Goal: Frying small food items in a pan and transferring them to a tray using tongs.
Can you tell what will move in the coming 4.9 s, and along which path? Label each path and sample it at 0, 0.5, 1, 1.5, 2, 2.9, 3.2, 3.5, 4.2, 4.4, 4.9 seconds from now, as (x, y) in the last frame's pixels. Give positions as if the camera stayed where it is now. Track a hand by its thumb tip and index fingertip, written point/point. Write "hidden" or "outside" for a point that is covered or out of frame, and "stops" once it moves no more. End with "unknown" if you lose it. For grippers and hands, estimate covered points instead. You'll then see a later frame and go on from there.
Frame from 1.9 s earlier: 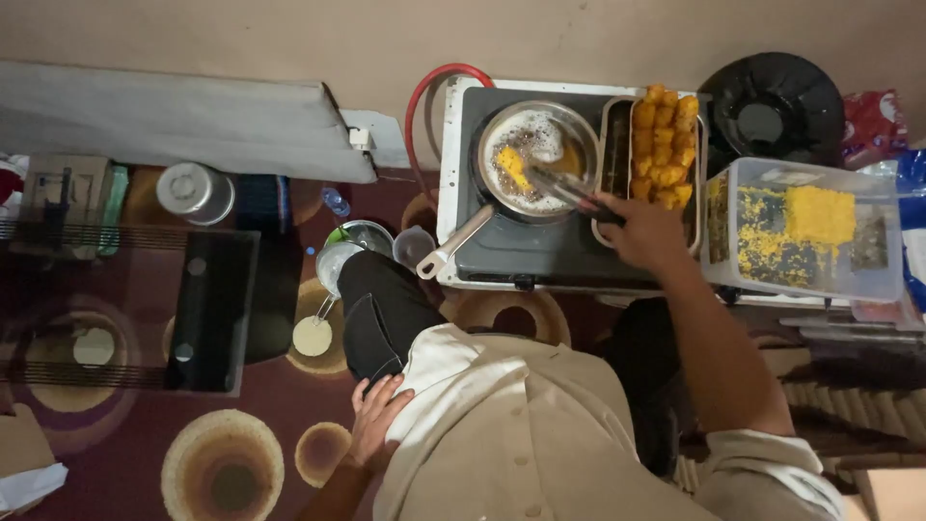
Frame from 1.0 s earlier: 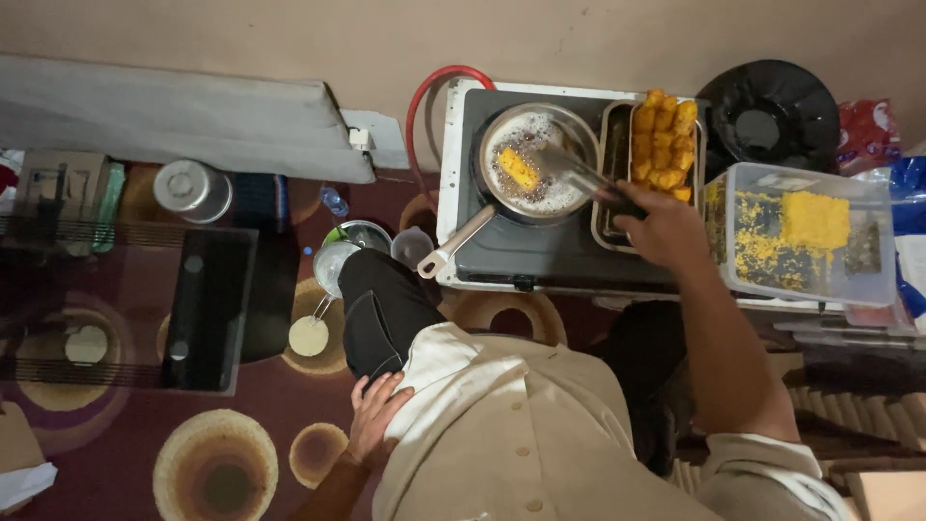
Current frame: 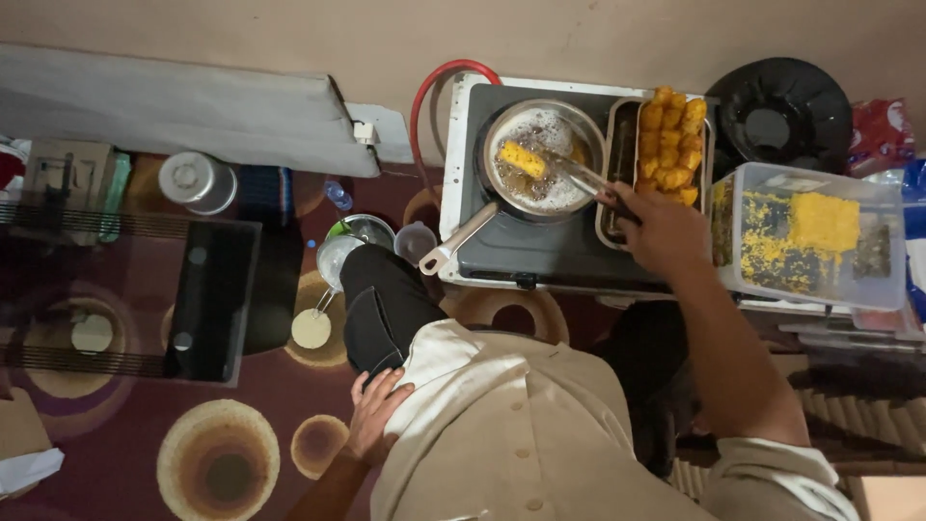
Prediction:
metal tongs with black grips: (590, 182) (589, 173) (548, 164) (578, 181) (574, 190) (581, 175) (581, 170) (587, 173) (587, 180) (583, 175) (596, 161)
yellow breaded food piece: (522, 159) (522, 159) (523, 156) (524, 154) (532, 155) (532, 157) (534, 145) (542, 148) (529, 147) (527, 144) (522, 156)
right hand: (619, 221)/(616, 184) (617, 215)/(610, 173) (575, 186)/(560, 154) (608, 214)/(601, 179) (598, 223)/(596, 186) (602, 208)/(597, 168) (604, 205)/(607, 170) (608, 209)/(612, 175) (614, 216)/(614, 174) (603, 205)/(600, 167) (609, 194)/(621, 159)

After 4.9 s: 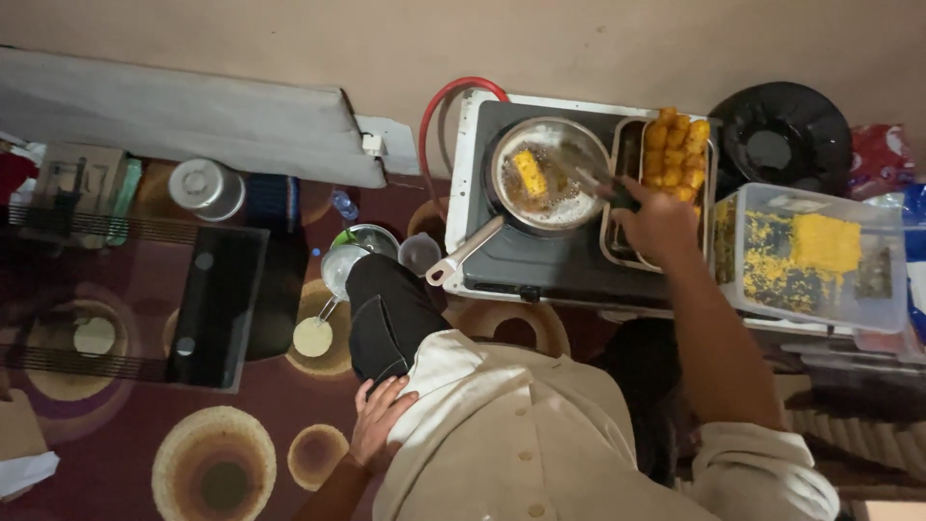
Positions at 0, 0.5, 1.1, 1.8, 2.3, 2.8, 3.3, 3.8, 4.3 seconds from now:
metal tongs with black grips: (602, 179) (564, 189) (581, 177) (578, 177) (603, 198) (636, 186) (690, 203) (676, 213) (678, 225)
yellow breaded food piece: (530, 172) (531, 166) (538, 158) (544, 151) (533, 170) stops
left hand: (418, 441)/(416, 395) (400, 446)/(416, 396) (406, 447)/(416, 395) (399, 449)/(411, 396) (392, 403)/(402, 396) (394, 447)/(404, 395) stops
right hand: (614, 212)/(626, 178) (585, 225)/(588, 184) (611, 221)/(622, 181) (594, 207)/(608, 214) (623, 239)/(640, 200) (649, 241)/(680, 206) (688, 248)/(729, 236) (667, 262)/(706, 248) (576, 315)/(586, 288)

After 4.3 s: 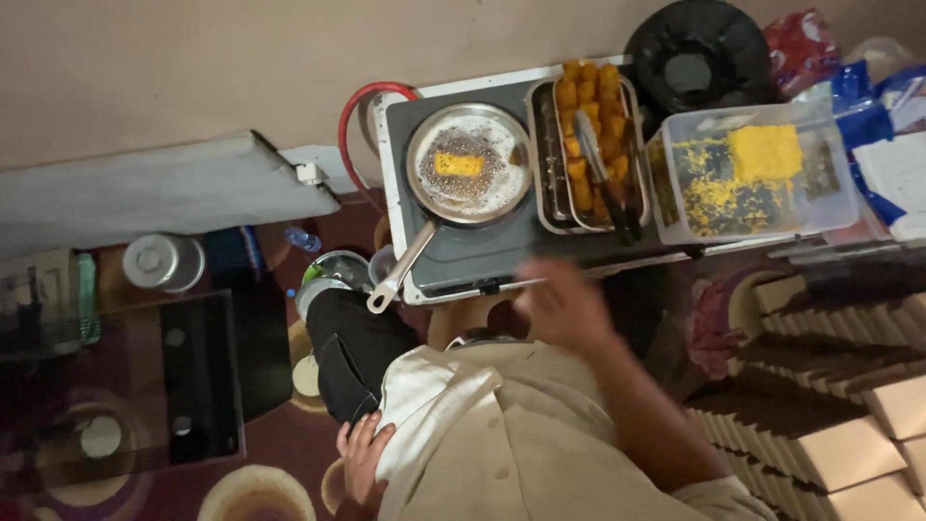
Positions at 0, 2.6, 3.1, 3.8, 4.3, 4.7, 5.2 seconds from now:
left hand: (388, 481)/(392, 426) (369, 475)/(375, 429) (378, 487)/(387, 429) (391, 480)/(393, 427) (384, 482)/(387, 429) (392, 476)/(391, 424) (392, 483)/(392, 424)
right hand: (524, 303)/(525, 274) (471, 344)/(463, 337) (473, 338)/(472, 329) (480, 326)/(476, 318) (489, 323)/(479, 319) (484, 329)/(478, 326) (603, 218)/(617, 210)

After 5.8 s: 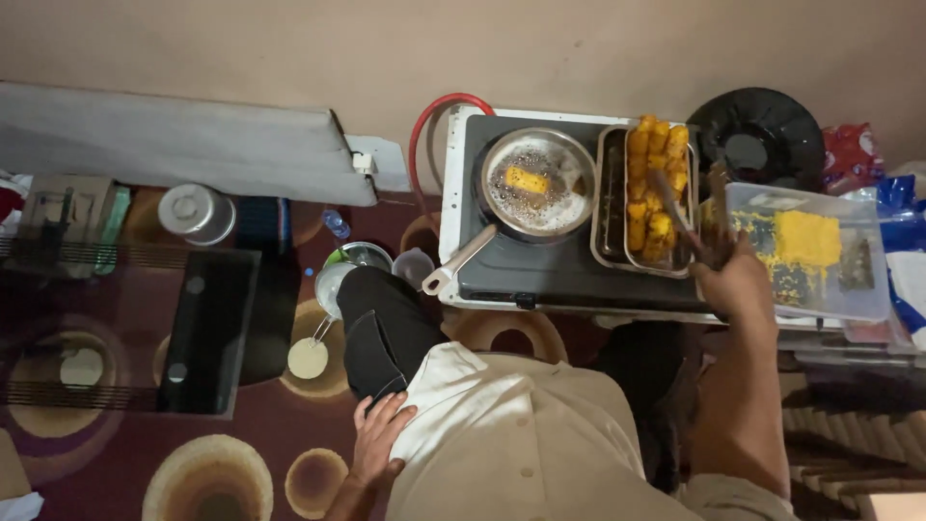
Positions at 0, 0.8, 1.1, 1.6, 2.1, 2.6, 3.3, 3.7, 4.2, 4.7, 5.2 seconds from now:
metal tongs with black grips: (696, 220) (565, 185) (580, 180) (591, 205) (585, 182) (583, 189) (594, 196) (579, 205) (597, 185) (582, 175) (586, 176)
yellow breaded food piece: (527, 181) (525, 174) (539, 166) (534, 186) (530, 182) (532, 178) (535, 203) (534, 198) (537, 174) (543, 179) (535, 182)
right hand: (694, 266)/(742, 228) (582, 206)/(602, 195) (594, 204)/(612, 198) (614, 231)/(624, 219) (609, 199)/(625, 189) (601, 215)/(609, 196) (619, 224)/(633, 207) (600, 226)/(609, 209) (619, 210)/(638, 191) (595, 197)/(612, 192) (597, 197)/(612, 179)

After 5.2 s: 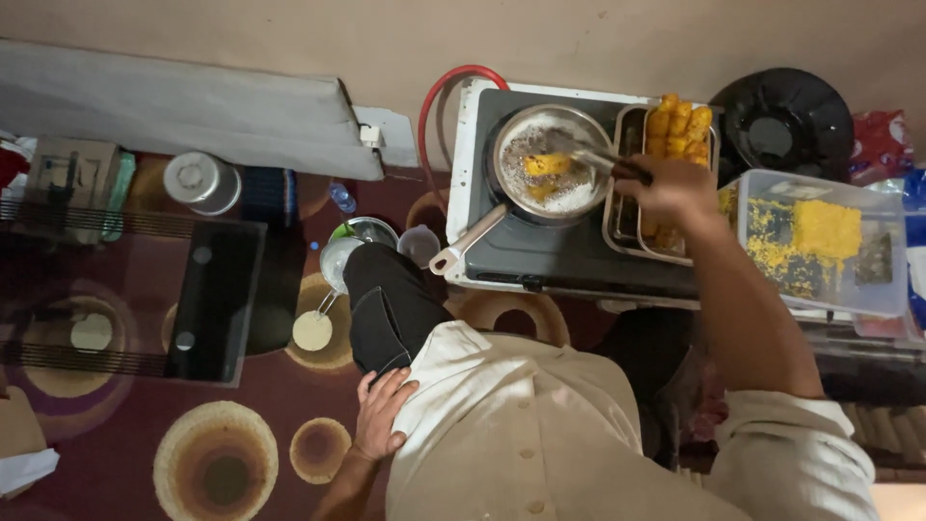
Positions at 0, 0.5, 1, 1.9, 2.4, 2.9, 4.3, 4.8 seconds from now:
metal tongs with black grips: (600, 159) (584, 172) (592, 161) (581, 177) (585, 174) (588, 174) (601, 165) (601, 161)
right hand: (612, 182)/(627, 164) (601, 198)/(613, 176) (605, 186)/(627, 161) (598, 198)/(608, 182) (603, 197)/(615, 175) (605, 199)/(620, 176) (620, 193)/(629, 172) (620, 192)/(632, 176)

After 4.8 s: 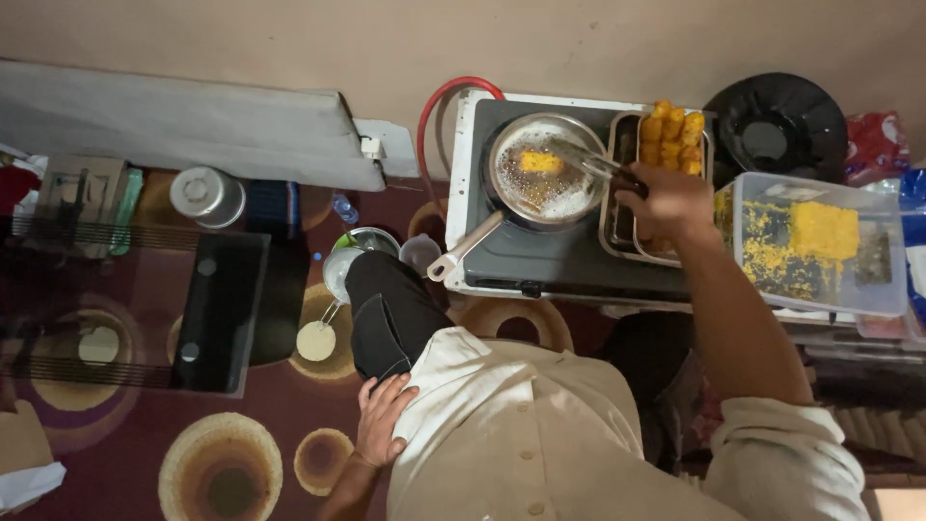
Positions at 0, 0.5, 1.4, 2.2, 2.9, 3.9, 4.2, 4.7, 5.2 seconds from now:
metal tongs with black grips: (596, 165) (598, 158) (613, 164) (624, 166) (619, 173) (605, 179) (592, 188) (612, 174) (601, 172)
yellow breaded food piece: (540, 162) (540, 162) (540, 162) (540, 162) (540, 162) (549, 173) (550, 170) (559, 155) (566, 155)
right hand: (616, 195)/(627, 179) (613, 185)/(628, 174) (627, 189)/(641, 187) (640, 190)/(664, 187) (635, 197)/(654, 204) (631, 208)/(645, 210) (608, 212)/(622, 185) (628, 199)/(643, 198) (616, 204)/(633, 203)

